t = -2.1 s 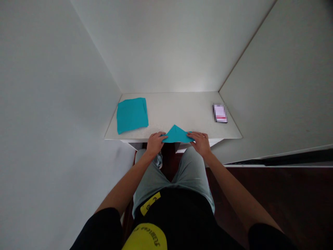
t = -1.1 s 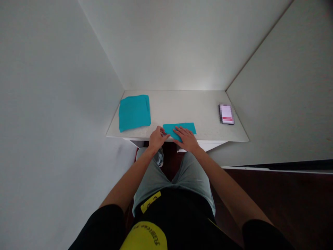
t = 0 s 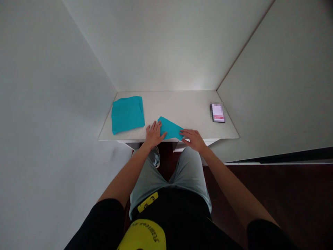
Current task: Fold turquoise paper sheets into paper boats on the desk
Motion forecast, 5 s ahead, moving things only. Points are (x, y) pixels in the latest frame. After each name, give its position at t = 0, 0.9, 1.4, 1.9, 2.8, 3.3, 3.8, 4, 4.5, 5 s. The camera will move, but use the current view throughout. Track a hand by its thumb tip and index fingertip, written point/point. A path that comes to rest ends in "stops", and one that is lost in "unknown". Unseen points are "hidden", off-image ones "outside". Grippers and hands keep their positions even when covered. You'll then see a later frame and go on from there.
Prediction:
turquoise folded paper boat: (171, 129) (170, 127) (171, 127) (171, 127) (171, 129) (174, 131) (174, 134) (175, 136) (176, 136) (173, 129)
left hand: (165, 132)/(163, 123) (168, 134)/(163, 124) (165, 133)/(162, 123) (166, 132)/(162, 124) (160, 128)/(162, 127) (164, 129)/(165, 122) (162, 130)/(168, 128) (163, 136)/(170, 133) (168, 142)/(169, 131) (163, 131)/(162, 127)
right hand: (182, 139)/(179, 134) (186, 125)/(183, 122) unknown

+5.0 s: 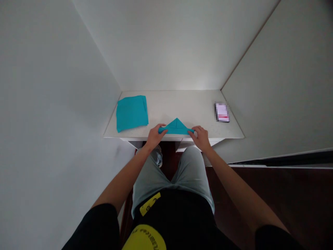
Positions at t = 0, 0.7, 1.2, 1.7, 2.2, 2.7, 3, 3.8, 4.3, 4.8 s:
left hand: (166, 130)/(165, 126) (166, 134)/(167, 130) (167, 138)/(168, 132) (170, 137)/(170, 132) (171, 138)/(173, 129) (171, 135)/(173, 127) (173, 130)/(176, 123) (174, 129)/(173, 125) (167, 127)/(170, 124) (167, 127)/(172, 128)
right hand: (189, 131)/(190, 132) (185, 133)/(183, 128) (181, 138)/(183, 129) (183, 137)/(183, 131) (183, 136)/(182, 129) (181, 132)/(185, 123) (178, 129)/(181, 120) (186, 126)/(184, 121) (186, 125)/(183, 122) (187, 127)/(183, 127)

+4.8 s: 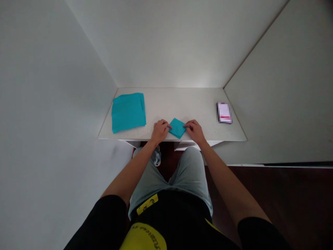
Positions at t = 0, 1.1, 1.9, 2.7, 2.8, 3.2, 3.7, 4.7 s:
turquoise folded paper boat: (177, 128) (174, 129) (176, 133) (175, 133) (176, 133) (175, 139) (177, 131) (179, 132)
left hand: (166, 128)/(171, 128) (170, 136)/(169, 124) (167, 132)/(168, 132) (167, 132)/(170, 129) (167, 132)/(170, 129) (167, 141)/(170, 137) (168, 128)/(171, 126) (177, 140)/(175, 134)
right hand: (187, 128)/(183, 127) (179, 133)/(178, 127) (182, 131)/(180, 125) (179, 138)/(176, 130) (182, 139)/(179, 130) (184, 140)/(181, 138) (185, 127)/(183, 126) (187, 136)/(189, 127)

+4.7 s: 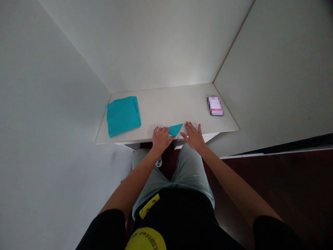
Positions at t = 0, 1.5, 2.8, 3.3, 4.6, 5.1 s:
turquoise folded paper boat: (174, 130) (169, 123) (174, 127) (169, 128) (168, 124) (170, 119)
left hand: (173, 137)/(170, 132) (167, 124)/(164, 120) (170, 127)/(169, 126) (169, 130)/(168, 121) (163, 120)/(164, 122) (157, 117)/(156, 122)
right hand: (182, 133)/(183, 124) (171, 125)/(171, 119) (170, 127)/(171, 121) (171, 127)/(168, 122) (171, 120)/(171, 125) (182, 115)/(181, 118)

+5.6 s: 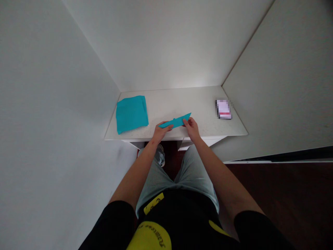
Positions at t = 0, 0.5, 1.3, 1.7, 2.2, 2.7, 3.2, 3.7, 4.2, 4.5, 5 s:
turquoise folded paper boat: (176, 122) (176, 121) (180, 128) (216, 109) (212, 103) stops
turquoise paper sheet: (132, 114) (132, 114) (132, 114) (132, 114) (132, 114) (132, 114) (131, 109) (160, 122) (175, 123) (177, 123) (178, 123)
left hand: (174, 125)/(170, 123) (167, 118)/(166, 126) (168, 118)/(170, 122) (167, 118)/(169, 121) (169, 119)/(169, 122) (145, 128)/(145, 118) (130, 119)/(132, 118) (139, 131)/(140, 131) (171, 145)/(170, 134) (175, 128)/(175, 119) (177, 125)/(176, 116)
right hand: (183, 119)/(183, 120) (184, 119)/(183, 126) (189, 135)/(189, 134) (222, 119)/(218, 118) (215, 109)/(215, 110) (222, 134)/(220, 133) (210, 144)/(207, 146) (172, 148)/(170, 131) (184, 130)/(181, 130) (186, 119)/(198, 110) (159, 148)/(159, 140)

